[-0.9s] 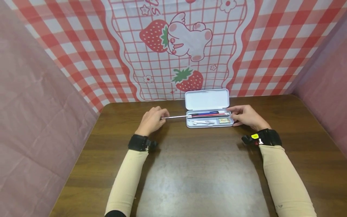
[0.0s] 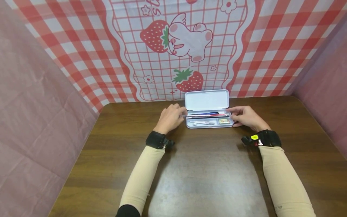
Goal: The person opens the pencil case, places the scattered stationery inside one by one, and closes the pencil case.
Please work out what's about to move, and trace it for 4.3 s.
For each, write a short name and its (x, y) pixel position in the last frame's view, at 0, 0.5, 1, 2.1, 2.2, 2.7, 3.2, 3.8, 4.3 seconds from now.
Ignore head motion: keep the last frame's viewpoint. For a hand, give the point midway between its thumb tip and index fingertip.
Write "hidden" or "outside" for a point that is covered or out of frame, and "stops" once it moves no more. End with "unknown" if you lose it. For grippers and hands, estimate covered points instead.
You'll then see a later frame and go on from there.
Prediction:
pink and white pencil: (198, 116) (207, 116) stops
left hand: (187, 116) (195, 115) (201, 113) (205, 113) (205, 114) (206, 115) (207, 114) (206, 110) (196, 112)

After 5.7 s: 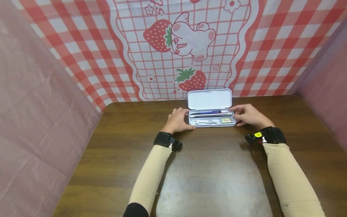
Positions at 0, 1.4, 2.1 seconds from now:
light blue hinged pencil case: (211, 109) (211, 110) (212, 116)
right hand: (233, 114) (219, 91) (218, 108)

